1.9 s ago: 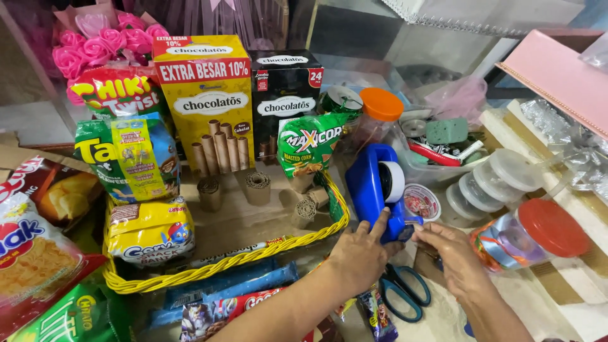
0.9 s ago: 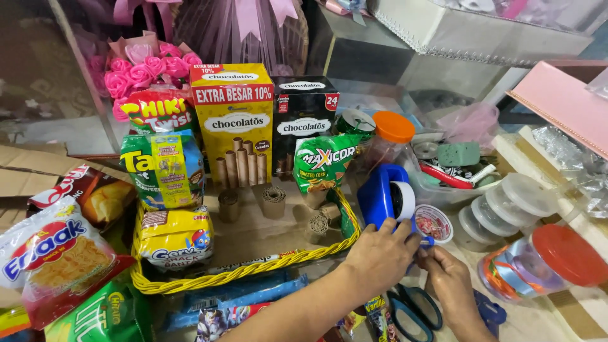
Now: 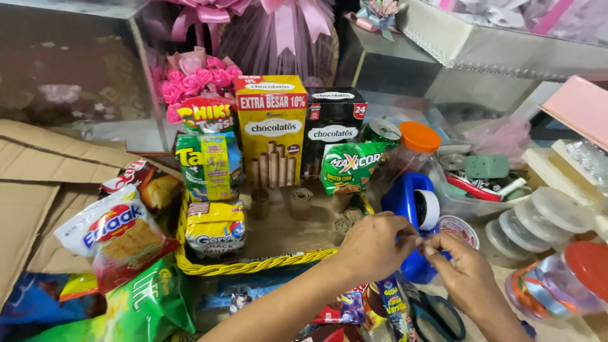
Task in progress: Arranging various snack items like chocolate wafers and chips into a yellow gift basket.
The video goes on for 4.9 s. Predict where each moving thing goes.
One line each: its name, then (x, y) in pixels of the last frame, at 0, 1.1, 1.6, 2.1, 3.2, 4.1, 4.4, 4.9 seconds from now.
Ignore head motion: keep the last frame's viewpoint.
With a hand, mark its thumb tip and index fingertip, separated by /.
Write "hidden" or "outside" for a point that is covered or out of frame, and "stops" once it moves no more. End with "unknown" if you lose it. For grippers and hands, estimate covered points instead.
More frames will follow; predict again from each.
green Chitato Lite chip bag: (147, 304) (147, 304) (147, 304) (147, 304) (147, 319) (177, 316) (186, 312) (202, 302)
strip of clear tape: (419, 241) (362, 222) (352, 156) (380, 205) (370, 243) (396, 216) (380, 160) (344, 127)
left hand: (414, 240)/(413, 240) (351, 223)/(352, 220) (340, 168)/(346, 151) (291, 174)/(290, 136) (183, 292)/(179, 242) (192, 291)/(194, 250) (206, 283)/(199, 245) (268, 247)/(262, 214)
right hand: (428, 251)/(425, 255) (369, 222)/(371, 226) (362, 157)/(362, 155) (394, 205)/(387, 202) (413, 252)/(388, 229) (430, 227)/(413, 207) (399, 166)/(385, 159) (354, 123)/(346, 129)

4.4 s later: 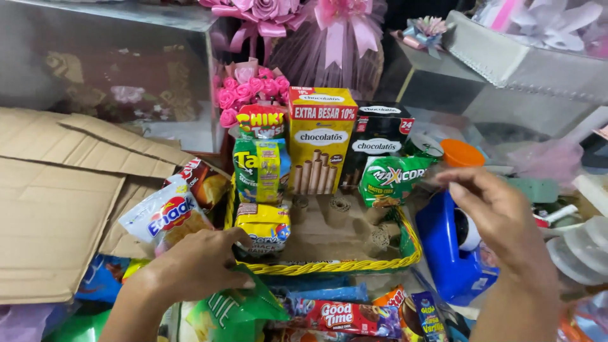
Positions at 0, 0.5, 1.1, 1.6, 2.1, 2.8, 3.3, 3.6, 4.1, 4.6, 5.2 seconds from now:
green Chitato Lite chip bag: (233, 309) (257, 300) (257, 300) (257, 300) (257, 300) (257, 300) (257, 300) (257, 300) (257, 300) (257, 300) (243, 315)
strip of clear tape: (432, 179) (389, 143) (377, 148) (380, 151) (381, 155) hidden hidden hidden hidden hidden hidden
left hand: (251, 283)/(244, 246) (313, 255)/(309, 221) (362, 180)/(362, 148) (372, 183)/(373, 153) (374, 182)/(373, 152) (368, 166)/(371, 162) (368, 167)/(370, 161) (371, 177)/(372, 155) (370, 181)/(370, 154) (381, 170)/(378, 140) (255, 322)/(268, 239)
right hand: (452, 186)/(437, 178) (400, 139)/(391, 144) (388, 145)/(383, 144) (390, 149)/(384, 150) (392, 152)/(383, 152) (392, 156)/(386, 152) (391, 155)/(394, 144) (399, 155)/(390, 148) (395, 153)/(385, 149) (404, 154)/(394, 144) (415, 206)/(396, 187)

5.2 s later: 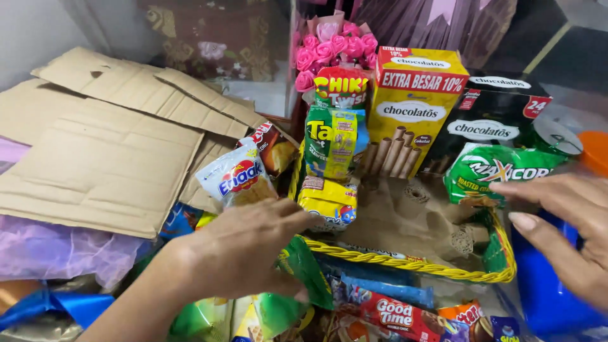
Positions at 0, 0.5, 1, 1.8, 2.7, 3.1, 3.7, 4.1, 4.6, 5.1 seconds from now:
green Chitato Lite chip bag: (290, 290) (337, 279) (422, 241) (419, 241) (434, 269) (425, 271) (425, 269) (419, 269) (424, 276) (425, 283)
left hand: (301, 302)/(325, 219) (333, 317)/(345, 231) (432, 279)/(412, 193) (417, 236)/(416, 198) (454, 241)/(459, 223) (439, 233)/(451, 226) (450, 232)/(451, 220) (456, 257)/(459, 223) (458, 257)/(467, 231) (461, 265)/(469, 238)
right hand: (521, 216)/(497, 186) (489, 286)/(463, 240) (434, 263)/(436, 215) (463, 236)/(445, 203) (483, 231)/(467, 232) (473, 239)/(465, 226) (483, 250)/(458, 226) (481, 250)/(476, 244) outside outside/(599, 303)

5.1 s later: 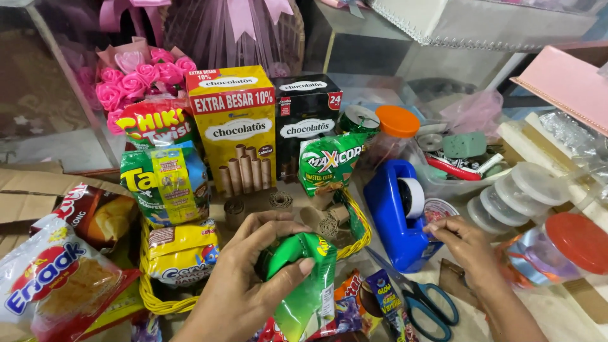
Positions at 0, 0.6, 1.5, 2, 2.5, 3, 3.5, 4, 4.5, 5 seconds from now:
green Chitato Lite chip bag: (302, 283) (302, 285) (300, 278) (300, 277) (300, 273) (298, 272) (294, 267) (299, 258) (294, 248) (290, 238)
strip of clear tape: (423, 223) (434, 239) (433, 245) (433, 246) (435, 247) (407, 276) (325, 273) (325, 253) (323, 249) hidden
left hand: (309, 262)/(312, 233) (310, 263)/(314, 232) (305, 258)/(308, 232) (305, 259)/(308, 230) (304, 258)/(305, 231) (306, 254)/(308, 227) (306, 249)/(300, 216) (311, 253)/(303, 219) (313, 257)/(299, 221) (304, 254)/(306, 233)
right hand: (432, 228)/(426, 228) (442, 242)/(437, 246) (439, 251)/(435, 253) (439, 251)/(436, 255) (435, 251)/(435, 266) (419, 271)/(409, 283) (337, 268)/(329, 282) (328, 256)/(341, 275) (327, 257)/(327, 261) (330, 257)/(325, 262)

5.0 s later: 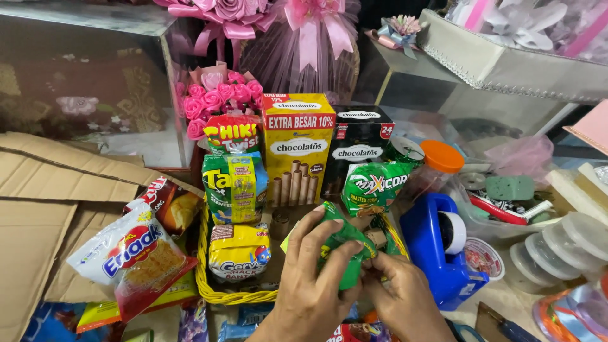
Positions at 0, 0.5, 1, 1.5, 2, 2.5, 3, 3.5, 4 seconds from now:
green Chitato Lite chip bag: (340, 247) (342, 247) (342, 257) (360, 261) (397, 256) (426, 252) (312, 333) outside outside
white and red Enaak snack bag: (133, 261) (133, 261) (133, 261) (133, 261) (133, 261) (149, 251) (179, 243) (289, 255) (340, 269)
left hand: (353, 263)/(357, 244) (358, 264)/(359, 247) (357, 256)/(341, 230) (409, 306)/(405, 246) (260, 218)/(219, 152) (155, 240)/(120, 217) (176, 240)/(150, 205) (290, 266)/(253, 222) (330, 267)/(312, 235)
right hand: (366, 276)/(361, 280) (364, 272)/(371, 285) (358, 269)/(353, 240) (400, 251)/(362, 237) (433, 237)/(402, 230) (474, 242)/(433, 233) outside/(303, 290) (352, 315)/(316, 278) (367, 271)/(359, 232)

